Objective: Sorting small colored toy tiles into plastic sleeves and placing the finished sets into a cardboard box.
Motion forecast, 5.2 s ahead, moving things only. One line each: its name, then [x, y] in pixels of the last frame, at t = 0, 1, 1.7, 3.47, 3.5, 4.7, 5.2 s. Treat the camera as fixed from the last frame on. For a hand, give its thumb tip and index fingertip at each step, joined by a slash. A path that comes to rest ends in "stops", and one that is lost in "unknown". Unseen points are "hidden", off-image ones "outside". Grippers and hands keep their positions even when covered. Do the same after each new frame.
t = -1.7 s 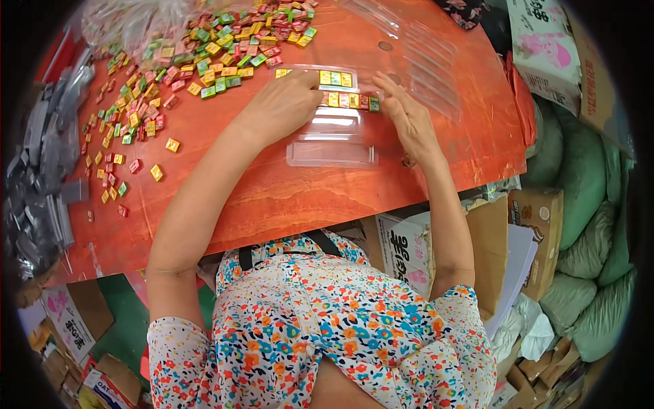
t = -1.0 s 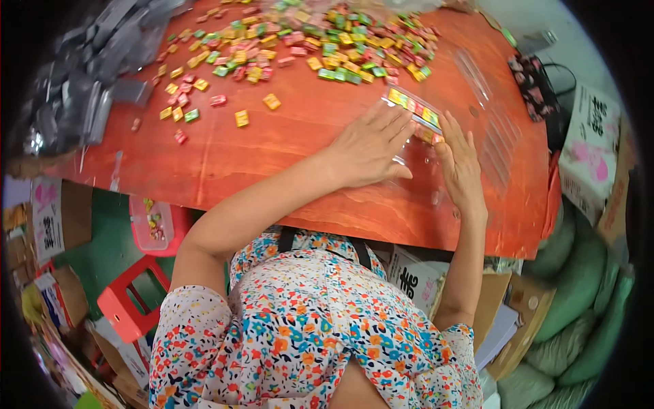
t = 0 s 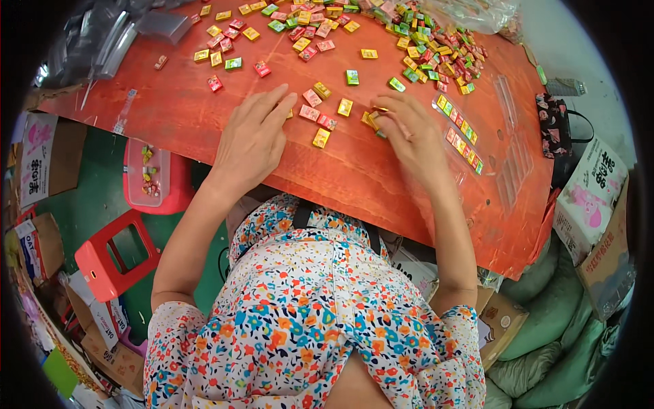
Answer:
row of colored toy tiles: [325, 122] [320, 140] [324, 140] [335, 139] stops
left hand: [281, 124]/[291, 92] [320, 152]/[311, 125] [294, 160]/[297, 130] [332, 152]/[327, 129] [334, 150]/[329, 126] [303, 153]/[306, 127] [294, 125]/[290, 90]
right hand: [376, 119]/[375, 95] [351, 128]/[353, 102] [359, 144]/[359, 118] [364, 87]/[363, 60] [360, 85]/[358, 59] [385, 139]/[384, 117] [409, 113]/[410, 99]

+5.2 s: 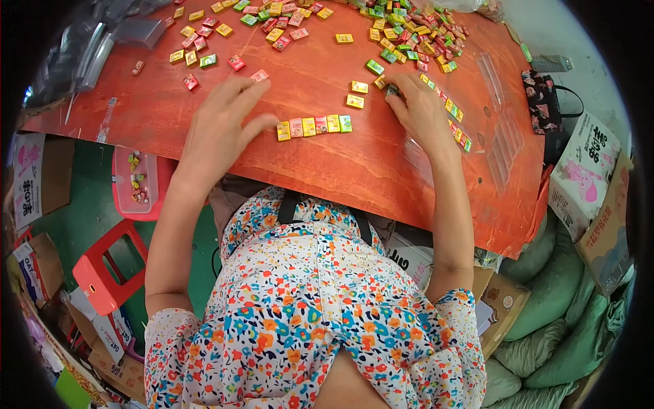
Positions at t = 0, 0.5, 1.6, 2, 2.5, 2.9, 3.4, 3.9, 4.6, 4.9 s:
clear plastic sleeve: [429, 134] [429, 134] [429, 134] [429, 134] [429, 134] [429, 134] [421, 137] [410, 126] hidden hidden
row of colored toy tiles: [315, 126] [312, 127] [314, 127] [314, 127] [306, 127] [368, 126] [420, 136] [411, 128] hidden hidden
row of colored toy tiles: hidden hidden hidden hidden hidden hidden hidden hidden [284, 35] [265, 75]
left hand: [270, 116]/[263, 81] [286, 147]/[280, 110] [235, 89]/[226, 70] [238, 84]/[236, 69] [283, 144]/[283, 112] [350, 130]/[352, 111] [400, 131]/[412, 114] [386, 167]/[404, 110] [232, 75]/[191, 45] [259, 113]/[218, 68]
right hand: [389, 94]/[389, 80] [366, 128]/[361, 111] [392, 109]/[391, 94] [376, 120]/[377, 98] [330, 138]/[328, 108] [383, 141]/[391, 122] [424, 150]/[432, 134] [406, 164]/[427, 130] [274, 22]/outside [265, 88]/[254, 51]

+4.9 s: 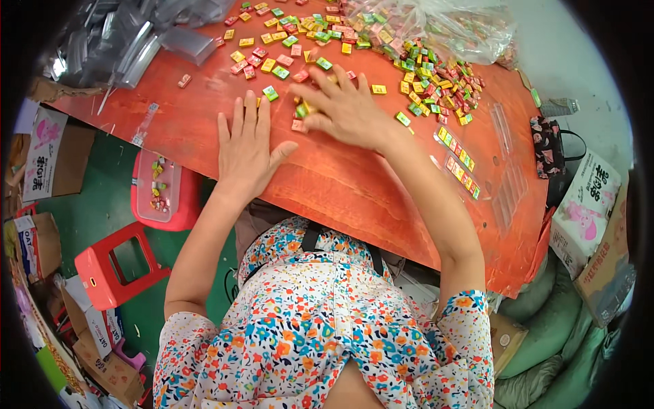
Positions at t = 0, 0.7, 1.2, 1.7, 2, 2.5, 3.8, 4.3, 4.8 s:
row of colored toy tiles: [304, 110] [314, 161] [317, 171] [322, 174] [322, 175] [329, 176] stops
left hand: [294, 145]/[261, 96] [288, 164]/[291, 145] [300, 188]/[301, 165] [314, 190]/[315, 167] [310, 161]/[316, 146] [315, 161]/[320, 147] [322, 187]/[321, 162] [325, 187]/[322, 167] [319, 143]/[317, 131]
right hand: [302, 123]/[295, 85] [338, 166]/[335, 148] [332, 184]/[335, 160] [336, 183]/[336, 159] [324, 164]/[332, 145] [356, 163]/[356, 151] [345, 183]/[348, 158] [349, 184]/[351, 159] [350, 140]/[345, 119]

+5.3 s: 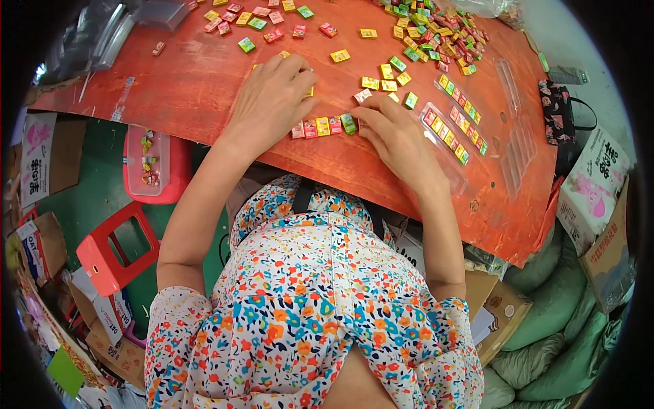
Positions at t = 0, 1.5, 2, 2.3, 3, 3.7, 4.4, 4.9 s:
clear plastic sleeve: [446, 168] [446, 168] [431, 159] [426, 157] [441, 153] [433, 155] [440, 126] [436, 133]
row of colored toy tiles: [323, 127] [434, 162] [427, 158] [426, 157] [441, 153] [433, 155] [440, 126] [436, 133]
left hand: [310, 97]/[309, 82] [422, 160]/[426, 147] [399, 187]/[425, 136] [391, 195]/[417, 135] [409, 139]/[403, 126] [367, 124]/[377, 109] [419, 107]/[411, 90] [427, 111]/[412, 92]
right hand: [363, 128]/[356, 110] [439, 178]/[450, 162] [433, 189]/[454, 168] [414, 194]/[444, 164] [468, 173]/[479, 167] [453, 175]/[461, 168] [462, 146]/[465, 141] [458, 150]/[463, 147]

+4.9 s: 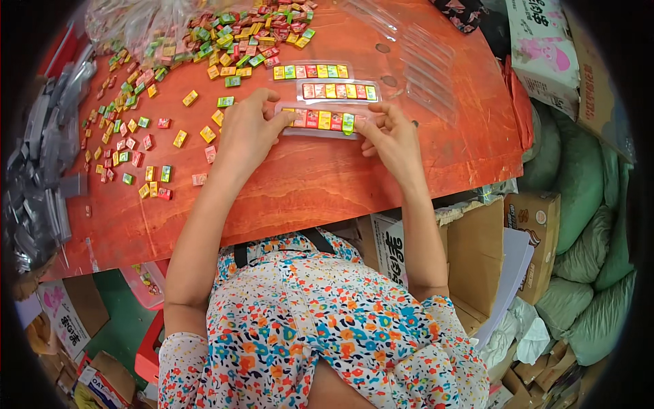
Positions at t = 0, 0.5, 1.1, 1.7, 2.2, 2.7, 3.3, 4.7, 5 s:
clear plastic sleeve: [311, 72] [311, 72] [311, 72] [404, 119] [462, 235] [434, 245] [427, 245] hidden hidden
clear plastic sleeve: [339, 91] [333, 97] [310, 70] [398, 115] [462, 234] [433, 244] [427, 244] hidden hidden
clear plastic sleeve: [320, 124] [333, 94] [311, 66] [405, 114] [464, 233] [435, 244] [428, 244] hidden hidden
clear plastic sleeve: [320, 120] [333, 90] [308, 64] [386, 107] [464, 233] [435, 243] [428, 244] hidden hidden
row of colored toy tiles: [320, 120] [333, 90] [308, 64] [386, 107] [464, 233] [435, 243] [428, 244] hidden hidden
bunch of empty clear plastic sleeves: [429, 75] [429, 75] [429, 75] [429, 75] [429, 75] [429, 75] [429, 75] [426, 62] [427, 59]
left hand: [294, 109]/[276, 101] [312, 89]/[292, 83] [282, 60]/[263, 70] [363, 94]/[357, 94] [407, 207]/[435, 183] [393, 204]/[430, 183] [393, 201]/[429, 184] [309, 179]/[311, 140] [303, 178]/[297, 134]
right hand: [356, 117]/[367, 106] [367, 91]/[379, 83] [343, 63]/[354, 68] [419, 116]/[414, 108] [468, 247]/[466, 240] [436, 254]/[434, 253] [427, 250]/[431, 246] [405, 88]/[412, 62] [408, 79]/[415, 59]

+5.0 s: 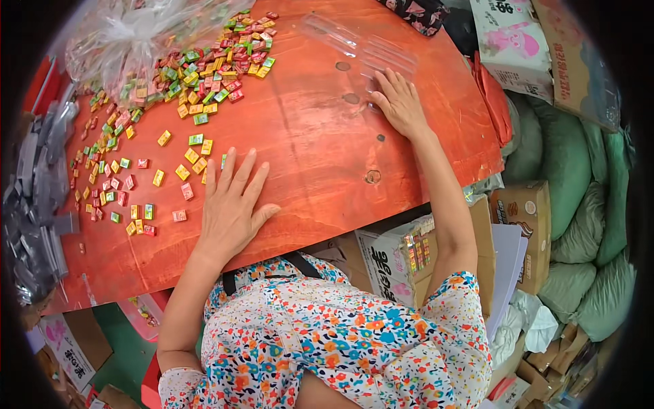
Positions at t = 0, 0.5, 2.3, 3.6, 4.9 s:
row of colored toy tiles: hidden hidden [200, 186] [194, 216] [188, 220]
bunch of empty clear plastic sleeves: [388, 70] [387, 69] [235, 169] stops
left hand: [273, 207]/[263, 165] [273, 204]/[261, 160] [201, 199]/[187, 198] [204, 231]/[183, 216] [186, 240]/[174, 236]
right hand: [371, 93]/[377, 71] [371, 89]/[380, 65] [226, 178]/[214, 165] [207, 218]/[186, 205] [167, 185]/[152, 180]

